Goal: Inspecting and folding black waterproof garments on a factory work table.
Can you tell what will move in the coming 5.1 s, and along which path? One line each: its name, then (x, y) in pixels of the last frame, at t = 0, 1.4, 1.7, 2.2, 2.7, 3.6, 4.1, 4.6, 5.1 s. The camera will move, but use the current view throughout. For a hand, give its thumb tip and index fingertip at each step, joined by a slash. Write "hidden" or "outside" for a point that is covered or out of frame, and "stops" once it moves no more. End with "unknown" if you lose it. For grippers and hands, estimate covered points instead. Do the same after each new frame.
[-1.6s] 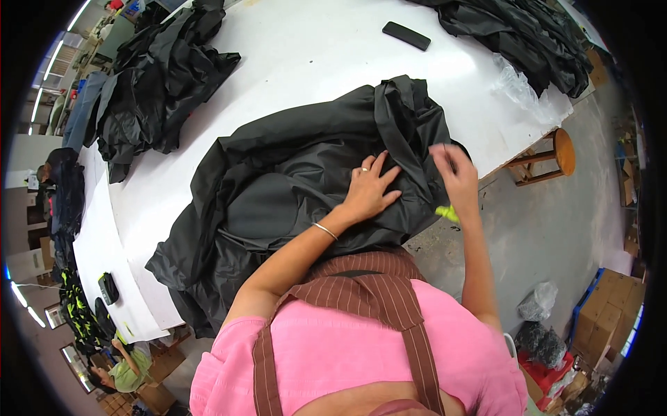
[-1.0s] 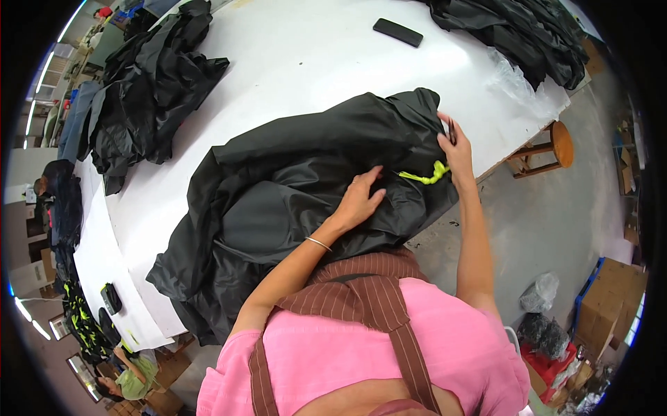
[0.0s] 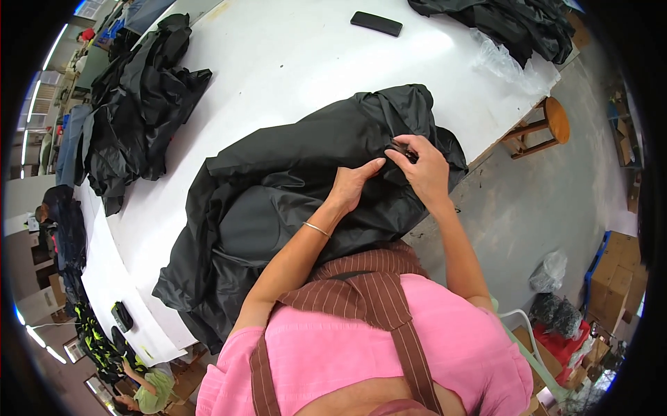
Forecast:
black waterproof garment with oval patch: (297, 192) (274, 215) (273, 218) (253, 229) (258, 228) (245, 229) (274, 206) (307, 199) (311, 191)
thread snips with neon yellow cord: (403, 152) (373, 162) (345, 146) (290, 215) (303, 221) (292, 159) (468, 109) (471, 77) (466, 77)
left hand: (380, 160)/(379, 153) (384, 162)/(384, 161) (328, 188)/(331, 180) (285, 264)/(270, 244) (221, 205)/(222, 202) (259, 226)/(240, 217) (249, 215)/(241, 212) (234, 226)/(232, 226) (215, 222)/(215, 221)
right hand: (396, 149)/(401, 144) (364, 160)/(360, 140) (358, 145)/(345, 135) (294, 221)/(283, 211) (321, 215)/(302, 214) (298, 155)/(287, 143) (461, 101)/(462, 89) (471, 87)/(473, 74) (471, 85)/(468, 76)

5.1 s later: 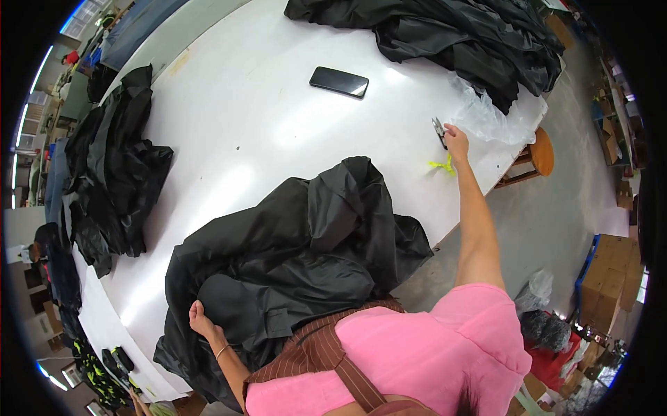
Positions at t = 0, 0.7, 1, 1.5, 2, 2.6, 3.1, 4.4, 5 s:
black waterproof garment with oval patch: (281, 270) (276, 262) (271, 273) (271, 278) (281, 275) (282, 289) (276, 256) (276, 256) (263, 292)
small dark navy cloth: hidden hidden hidden (471, 99) hidden hidden (499, 112) (482, 96) (382, 169)
clear plastic bag: (487, 116) (487, 116) (498, 122) (493, 119) (472, 108) (461, 106) (481, 100) (438, 81) (465, 108)
left hand: (198, 300)/(198, 298) (214, 286)/(204, 282) (228, 306)/(215, 299) (249, 311)/(240, 303) (275, 313)/(261, 307) (279, 306)/(267, 297) (460, 140)/(472, 124) (418, 117)/(419, 106) (246, 318)/(232, 319)
right hand: (446, 135)/(443, 124) (476, 150)/(470, 143) (469, 100)/(461, 89) (472, 110)/(474, 106) (460, 99)/(463, 96) (466, 101)/(462, 93) (498, 96)/(495, 98) (483, 87)/(476, 87) (368, 163)/(361, 153)

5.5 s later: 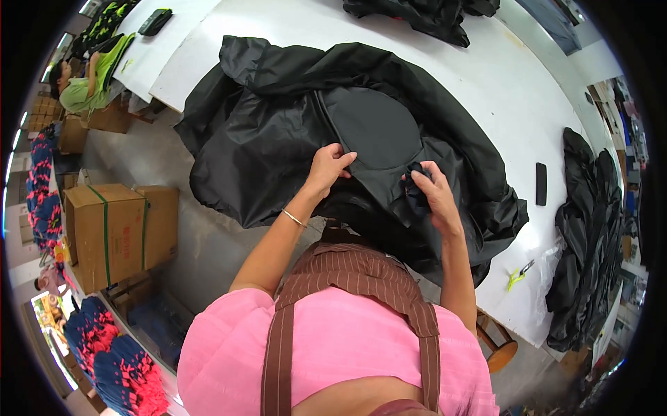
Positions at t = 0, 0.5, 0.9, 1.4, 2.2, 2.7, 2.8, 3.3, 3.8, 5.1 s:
black waterproof garment with oval patch: (349, 140) (344, 137) (339, 128) (334, 124) (364, 145) (365, 145) (363, 145) (357, 135) (353, 132) (353, 126)
small dark navy cloth: (418, 185) (395, 158) (405, 136) (384, 136) (415, 184) (404, 181) (407, 178) (416, 148) (391, 148) (392, 129)
left hand: (355, 154)/(351, 154) (361, 146)/(365, 146) (370, 135)/(372, 139) (373, 138)/(373, 143) (388, 168)/(392, 145) (377, 156)/(371, 154) (374, 154)/(370, 153) (373, 155)/(375, 156) (373, 159)/(374, 159) (368, 125)/(364, 118)
right hand: (415, 171)/(414, 168) (384, 156)/(391, 147) (387, 133)/(402, 127) (377, 137)/(387, 125) (409, 173)/(412, 170) (397, 173)/(407, 170) (398, 169)/(407, 167) (402, 145)/(410, 140) (387, 150)/(395, 138) (383, 130)/(391, 120)

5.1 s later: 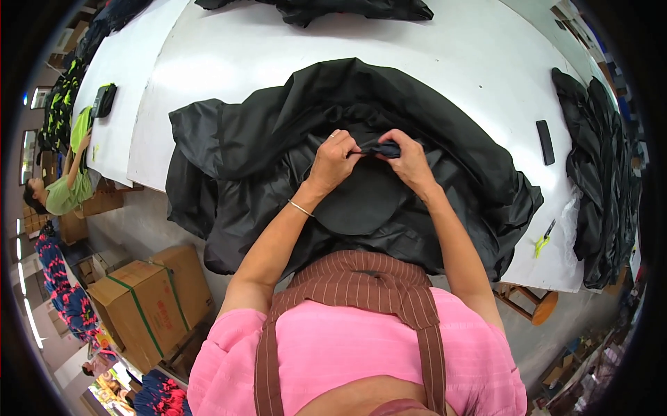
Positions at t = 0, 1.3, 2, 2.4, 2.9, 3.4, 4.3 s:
black waterproof garment with oval patch: (344, 161) (309, 173) (303, 176) (332, 175) (359, 172) (368, 169) (379, 165)
small dark navy cloth: (386, 150) (360, 159) (330, 171) (363, 152) (481, 120) (499, 122) (459, 160)
left hand: (359, 153)/(352, 148) (327, 185)/(321, 184) (334, 190)/(328, 192) (325, 195)/(319, 197) (316, 208)/(313, 206) (312, 166)/(310, 156) (309, 143)/(308, 132)
right hand: (376, 153)/(382, 140) (361, 159)/(347, 149) (327, 172)/(321, 158) (368, 158)/(363, 144) (472, 109)/(486, 92) (489, 116)/(496, 90) (448, 161)/(455, 147)

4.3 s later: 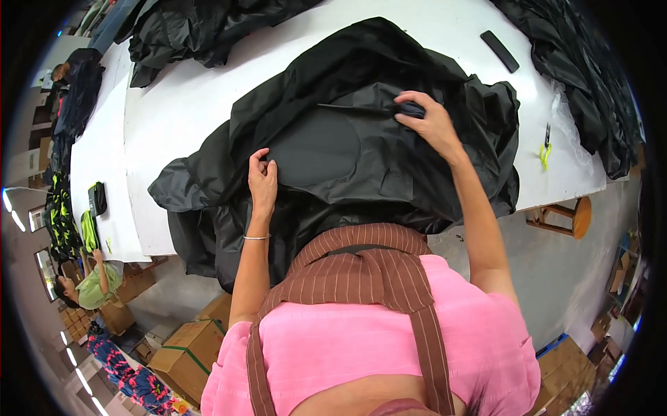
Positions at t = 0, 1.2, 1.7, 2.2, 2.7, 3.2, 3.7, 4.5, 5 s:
black waterproof garment with oval patch: (339, 151) (315, 160) (301, 168) (282, 183) (247, 210) (245, 210) (239, 211) (250, 204) (255, 205)
small dark navy cloth: (411, 110) (439, 128) (424, 195) (273, 202) (216, 187) (209, 207) (206, 178) (221, 183) (233, 168)
left hand: (272, 160)/(268, 151) (202, 148)/(202, 147) (204, 199)/(207, 201) (222, 199)/(219, 206) (204, 217)/(208, 212) (208, 209)/(215, 209) (211, 209)/(216, 203) (232, 191)/(239, 195) (234, 197)/(239, 205)
right hand: (400, 116)/(401, 100) (428, 127)/(427, 105) (411, 193)/(397, 158) (277, 219)/(259, 204) (213, 203)/(205, 193) (212, 201)/(197, 205) (211, 182)/(198, 178) (219, 193)/(217, 181) (231, 182)/(231, 174)

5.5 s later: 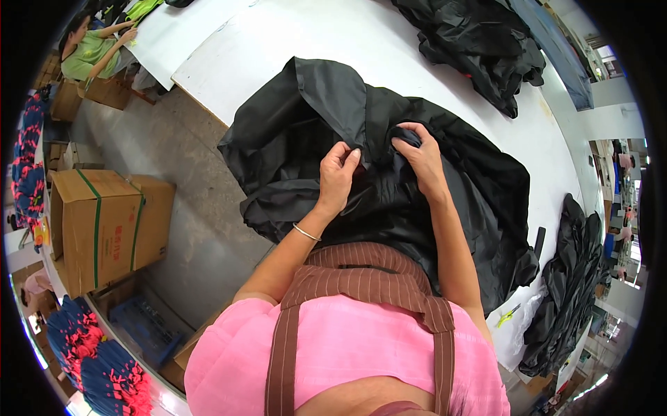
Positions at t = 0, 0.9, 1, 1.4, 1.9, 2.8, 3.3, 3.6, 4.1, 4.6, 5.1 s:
black waterproof garment with oval patch: (380, 177) (389, 178) (389, 178) (402, 181) (411, 179) (424, 184) (420, 189) (420, 190) (433, 197) (416, 203) (542, 168)
small dark navy cloth: (405, 138) (391, 182) (393, 179) (376, 133) (419, 106) (432, 149) (407, 209) (413, 217) (486, 224) (491, 212) (608, 251)
left hand: (360, 151)/(357, 159) (355, 152)/(356, 147) (356, 153)/(357, 150) (374, 160)/(372, 156) (374, 117)/(383, 130) (349, 116)/(333, 136) (406, 153)/(424, 123) (394, 114)/(385, 108) (397, 92)/(376, 59) (364, 111)/(350, 92) unknown
right hand: (392, 141)/(396, 130) (387, 192)/(379, 169) (390, 188)/(382, 167) (374, 141)/(361, 127) (410, 111)/(398, 99) (418, 147)/(418, 137) (398, 202)/(398, 195) (405, 217)/(403, 210) (485, 219)/(491, 193) (492, 202)/(499, 202) (607, 237)/(606, 230)

